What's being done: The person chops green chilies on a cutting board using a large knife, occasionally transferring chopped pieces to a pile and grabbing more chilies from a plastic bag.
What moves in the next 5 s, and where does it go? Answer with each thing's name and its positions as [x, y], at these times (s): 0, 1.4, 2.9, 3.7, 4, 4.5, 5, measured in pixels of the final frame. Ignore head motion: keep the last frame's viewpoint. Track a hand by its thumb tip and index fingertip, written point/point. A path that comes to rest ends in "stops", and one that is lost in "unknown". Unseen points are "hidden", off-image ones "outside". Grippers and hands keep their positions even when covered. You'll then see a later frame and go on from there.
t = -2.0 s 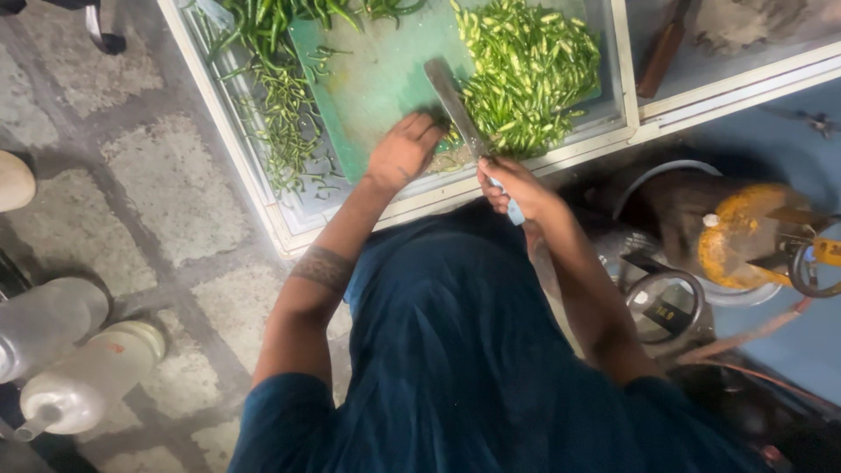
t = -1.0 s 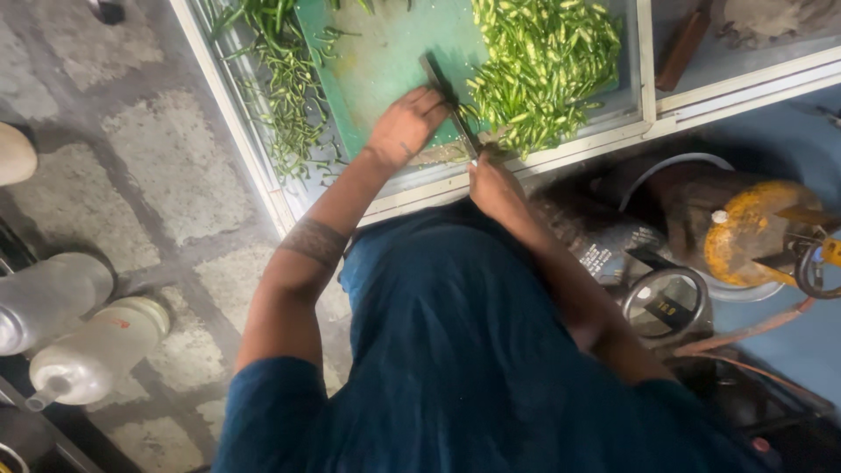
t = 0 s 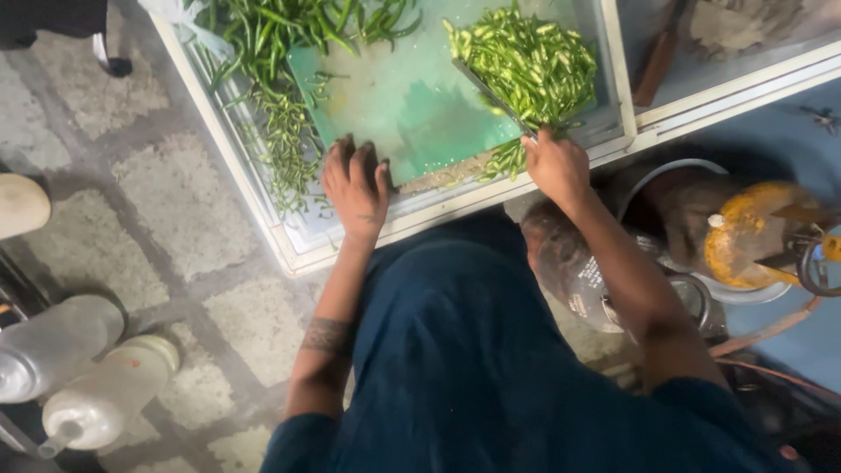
large knife with light blue handle: [510, 113] [505, 130] [469, 150] [465, 145] [461, 138] [468, 140] [482, 169]
small bunch of green chilies: hidden [393, 69] [447, 115] [431, 128] [448, 120] stops
left hand: [384, 164]/[366, 144] [376, 89]/[389, 73] [434, 137]/[447, 122] [426, 130]/[425, 118] [430, 132]/[435, 119] [430, 137]/[440, 124] [430, 136]/[437, 129]
right hand: [524, 141]/[541, 141] [503, 169]/[510, 174] [480, 184]/[494, 168] [474, 178]/[486, 170] [468, 173]/[479, 165] [476, 173]/[489, 160] [489, 194]/[506, 185]

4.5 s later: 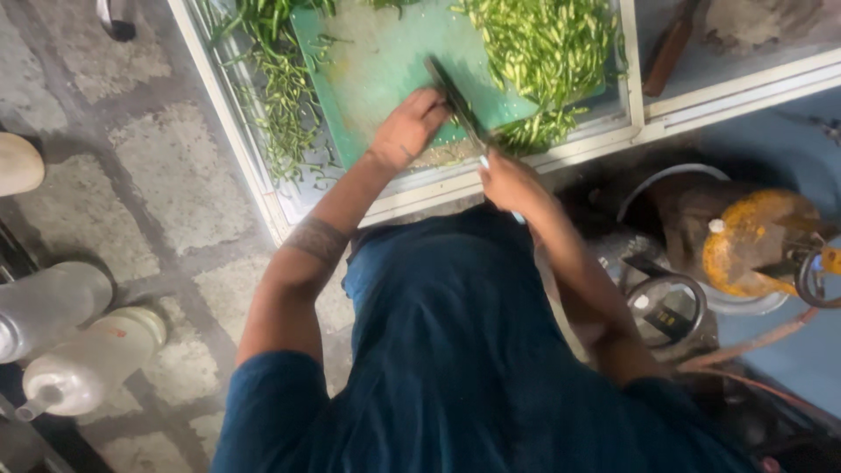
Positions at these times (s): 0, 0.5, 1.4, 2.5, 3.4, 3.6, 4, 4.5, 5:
large knife with light blue handle: [474, 135] [487, 165] [492, 138] [477, 137] [493, 155] [476, 130] [477, 135] [475, 138] [493, 157]
small bunch of green chilies: hidden hidden [396, 81] [443, 117] [459, 124] [459, 121] [460, 124] [458, 133] [453, 126]
left hand: [437, 129]/[448, 117] [437, 129]/[444, 121] [390, 106]/[399, 84] [446, 114]/[428, 105] [443, 123]/[453, 110] [442, 124]/[455, 110] [443, 124]/[457, 115] [451, 141]/[460, 126] [438, 123]/[449, 114]
right hand: [481, 169]/[495, 156] [493, 191]/[510, 183] [490, 173]/[497, 177] [483, 172]/[494, 170] [496, 190]/[508, 187] [479, 162]/[491, 158] [483, 167]/[494, 160] [481, 164]/[494, 157] [500, 186]/[510, 181]

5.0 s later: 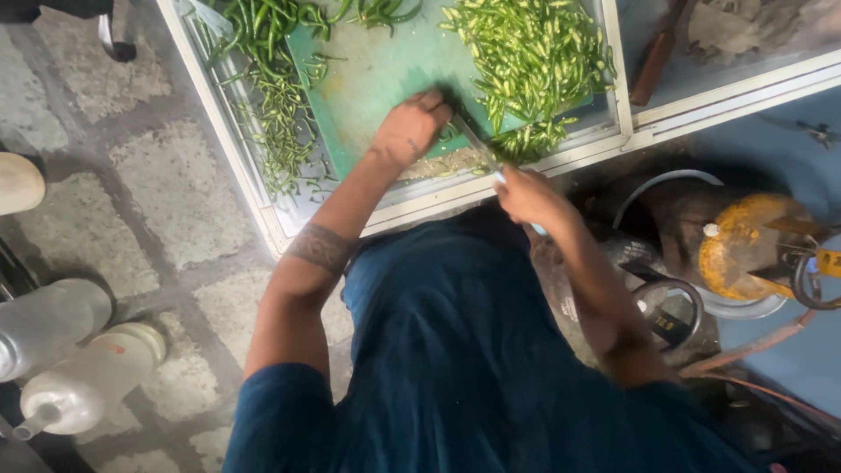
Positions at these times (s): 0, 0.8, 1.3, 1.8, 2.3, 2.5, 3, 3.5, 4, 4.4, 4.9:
large knife with light blue handle: [490, 159] [482, 151] [488, 166] [494, 139] [511, 135] [505, 128] [474, 134] [474, 141] [488, 164] [484, 157] [477, 152]
small bunch of green chilies: hidden hidden hidden hidden hidden [286, 19] [442, 127] [440, 111] [447, 128] stops
left hand: [435, 126]/[446, 117] [435, 130]/[446, 120] [434, 131]/[442, 121] [359, 112]/[360, 93] [278, 20]/outside [276, 21]/[276, 2] [420, 130]/[428, 118] [422, 123]/[428, 114] [426, 124]/[434, 113] stops
right hand: [498, 187]/[507, 182] [493, 182]/[503, 177] [493, 193]/[501, 183] [496, 169]/[507, 167] [510, 164]/[521, 165] [505, 164]/[512, 170] [482, 166]/[493, 160] [485, 171]/[496, 167] [496, 184]/[509, 168] [492, 180]/[504, 174] [485, 176]/[496, 171]

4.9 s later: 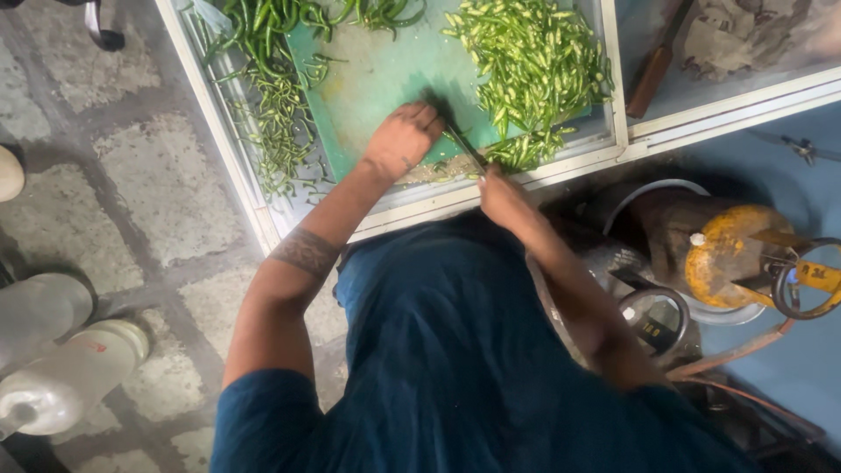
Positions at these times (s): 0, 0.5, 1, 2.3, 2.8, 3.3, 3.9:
large knife with light blue handle: [476, 159] [466, 146] [486, 169] [484, 143] [482, 141] stops
translucent plastic bag: [209, 16] [209, 16] [209, 16] outside outside outside outside
heap of whole green chilies: [276, 24] [276, 24] [276, 24] [276, 24] [276, 24] outside outside
left hand: [428, 135]/[438, 122] [426, 140]/[436, 127] [428, 142]/[441, 127] outside outside outside outside
right hand: [483, 183]/[493, 178] [473, 180]/[484, 175] [497, 188]/[507, 186] [480, 168]/[497, 173] [484, 169]/[499, 177] [483, 164]/[493, 169] [479, 160]/[489, 165]

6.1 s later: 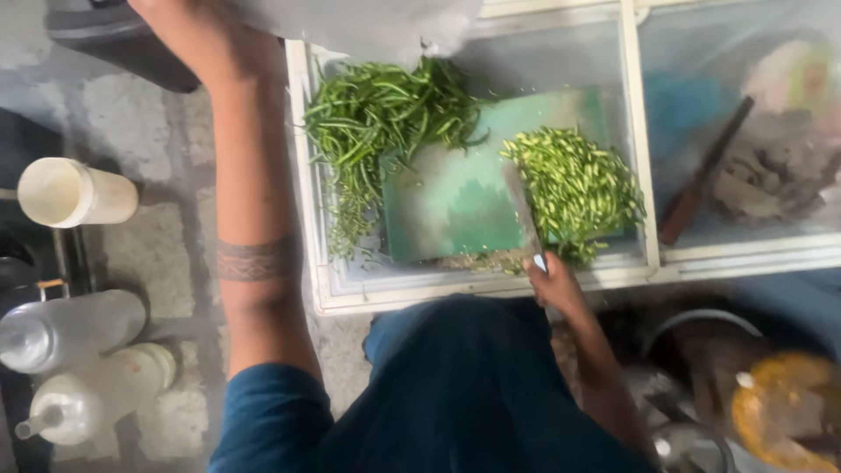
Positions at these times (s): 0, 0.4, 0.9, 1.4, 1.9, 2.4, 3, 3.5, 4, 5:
large knife with light blue handle: [532, 236] [529, 196] [780, 118] [503, 270] [522, 252] [508, 246] [513, 257] [504, 250] [518, 262] [526, 252]
translucent plastic bag: hidden [554, 98] [726, 53] [687, 105] stops
right hand: [527, 266]/[532, 270] [563, 120]/[531, 122] [763, 93]/[757, 96] [511, 283]/[518, 285] [523, 273]/[532, 271] [513, 274]/[523, 276] [512, 281]/[517, 275] [500, 272]/[513, 274] [518, 282]/[529, 281] [524, 271]/[536, 284]

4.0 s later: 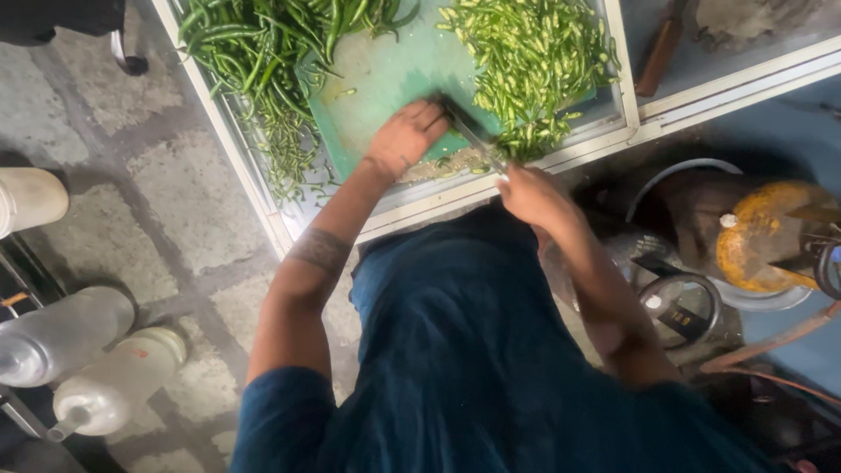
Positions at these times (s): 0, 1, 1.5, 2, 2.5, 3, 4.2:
large knife with light blue handle: [493, 160] [499, 146] [501, 150] [484, 147] [481, 144] [494, 163] [497, 153]
left hand: [429, 135]/[443, 122] [443, 259]/[432, 248] [429, 272]/[416, 253] [443, 138]/[453, 126] [438, 137]/[455, 124] [439, 136]/[453, 124] [290, 71]/[289, 54]

